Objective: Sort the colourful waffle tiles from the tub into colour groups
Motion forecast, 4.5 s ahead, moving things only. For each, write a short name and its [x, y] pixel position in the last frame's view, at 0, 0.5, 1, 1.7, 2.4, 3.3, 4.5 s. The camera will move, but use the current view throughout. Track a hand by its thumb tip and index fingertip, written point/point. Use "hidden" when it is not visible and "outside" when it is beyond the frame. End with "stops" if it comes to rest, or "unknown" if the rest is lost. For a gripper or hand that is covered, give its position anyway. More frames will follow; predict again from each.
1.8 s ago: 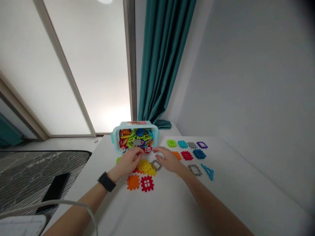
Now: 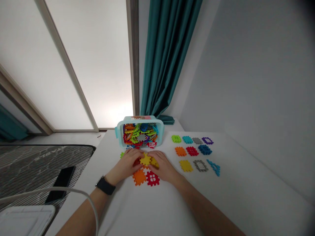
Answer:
yellow waffle tile: [146, 159] [149, 157] [150, 156] [147, 159] [151, 156] [151, 158] [153, 160]
left hand: [142, 165]/[143, 161] [145, 163]/[146, 160] [146, 164]/[147, 155] [144, 154]/[142, 151] [147, 164]/[146, 151] [147, 165]/[148, 152] [148, 159]/[148, 160]
right hand: [150, 166]/[146, 158] [155, 162]/[150, 153] [156, 163]/[153, 156] [154, 166]/[152, 159] [155, 156]/[157, 161] [160, 164]/[155, 156] [156, 157]/[156, 166]

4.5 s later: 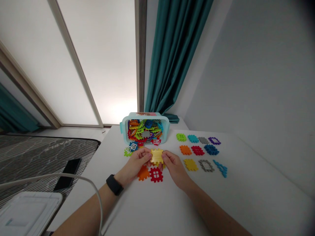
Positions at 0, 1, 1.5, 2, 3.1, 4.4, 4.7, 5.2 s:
yellow waffle tile: [157, 156] [154, 160] [157, 159] [156, 156] [190, 156] [192, 163] stops
left hand: [153, 155]/[152, 156] [157, 159]/[156, 162] [155, 156]/[153, 154] [153, 155]/[151, 152] [159, 165]/[164, 161] [187, 168]/[187, 165] stops
right hand: [161, 154]/[160, 162] [155, 169]/[155, 159] [157, 165]/[154, 154] [160, 163]/[157, 150] [194, 162]/[193, 151] [199, 170]/[193, 165] stops

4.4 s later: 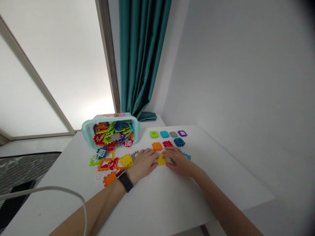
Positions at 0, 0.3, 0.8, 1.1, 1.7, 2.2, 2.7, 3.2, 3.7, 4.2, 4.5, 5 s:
dark blue window waffle tile: [101, 153] [101, 153] [101, 153] [101, 153] [101, 153] [101, 153] [101, 153] [101, 153] [101, 153] [109, 155] [110, 152] [117, 156]
small white window insert: [102, 153] [102, 153] [102, 153] [102, 153] [102, 153] [102, 153] [102, 153] [102, 153] [101, 153] [108, 155] [111, 155] [117, 172]
left hand: [157, 164]/[157, 161] [157, 164]/[158, 161] [156, 164]/[158, 161] [157, 163]/[158, 161] [156, 163]/[157, 159] [148, 158]/[149, 155] [110, 157]/[113, 157] [92, 158]/[96, 155] [99, 158]/[98, 153] [102, 159]/[104, 159] [103, 157]/[106, 151] [111, 157]/[113, 154]
right hand: [168, 164]/[163, 160] [168, 163]/[162, 160] [168, 163]/[162, 159] [169, 163]/[163, 159] [169, 162]/[164, 158] [167, 159]/[162, 157] [142, 160]/[137, 160] [129, 165]/[122, 163] [133, 164]/[127, 163] [132, 165]/[127, 164] [132, 164]/[126, 164] [124, 159]/[123, 162]

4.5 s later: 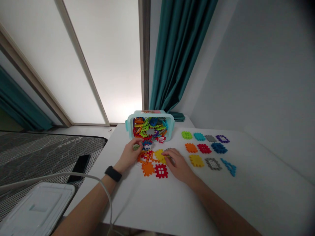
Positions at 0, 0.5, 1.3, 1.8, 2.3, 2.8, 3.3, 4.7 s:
dark blue window waffle tile: [147, 144] [155, 148] [162, 157] [160, 157] [160, 155] [159, 155] [160, 155] [162, 153]
small white window insert: [148, 147] [156, 162] stops
left hand: [142, 147]/[144, 142] [151, 148]/[151, 146] [157, 162]/[159, 151] [159, 165]/[158, 152] [157, 164]/[157, 152] [153, 162]/[155, 150] [155, 163]/[156, 150] [157, 161]/[159, 149]
right hand: [167, 159]/[162, 158] [161, 152]/[160, 155] [166, 154]/[165, 154] [165, 157]/[163, 154] [164, 158]/[163, 153] [165, 163]/[161, 151] [164, 163]/[162, 149] [165, 161]/[165, 157]

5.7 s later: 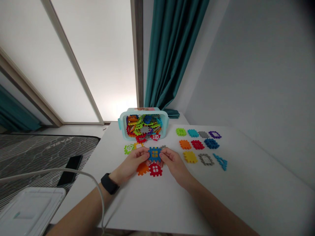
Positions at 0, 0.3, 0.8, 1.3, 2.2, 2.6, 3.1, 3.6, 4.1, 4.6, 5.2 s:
dark blue window waffle tile: [155, 154] [155, 154] [154, 155] [158, 155] [215, 140] [214, 140] stops
left hand: [152, 154]/[151, 156] [149, 156]/[151, 156] [153, 164]/[154, 149] [158, 164]/[156, 151] [206, 143]/[205, 138] [208, 139]/[208, 138] [210, 143]/[209, 141] [209, 145]/[208, 142] [209, 146]/[209, 142] [208, 146]/[209, 141] [210, 145]/[209, 142]
right hand: [158, 152]/[160, 158] [161, 152]/[158, 157] [159, 160]/[157, 151] [161, 162]/[159, 154] [220, 147]/[217, 142] [221, 146]/[216, 140] [218, 146]/[214, 141] [220, 148]/[214, 143] stops

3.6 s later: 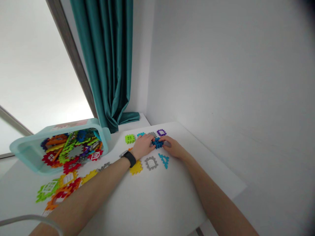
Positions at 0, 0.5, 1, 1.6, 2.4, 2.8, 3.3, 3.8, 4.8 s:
left hand: [155, 146]/[154, 143] [154, 147]/[154, 143] [154, 147]/[155, 142] [155, 146]/[154, 144] [154, 146]/[153, 142] [143, 143]/[143, 144] [106, 153]/[108, 155] [54, 181]/[62, 181] [41, 196]/[47, 185]
right hand: [164, 146]/[159, 142] [165, 146]/[159, 142] [165, 147]/[158, 142] [165, 146]/[158, 142] [166, 146]/[160, 138] [163, 142]/[158, 138] [127, 152]/[120, 152] [91, 172]/[82, 175] [94, 180]/[86, 184]

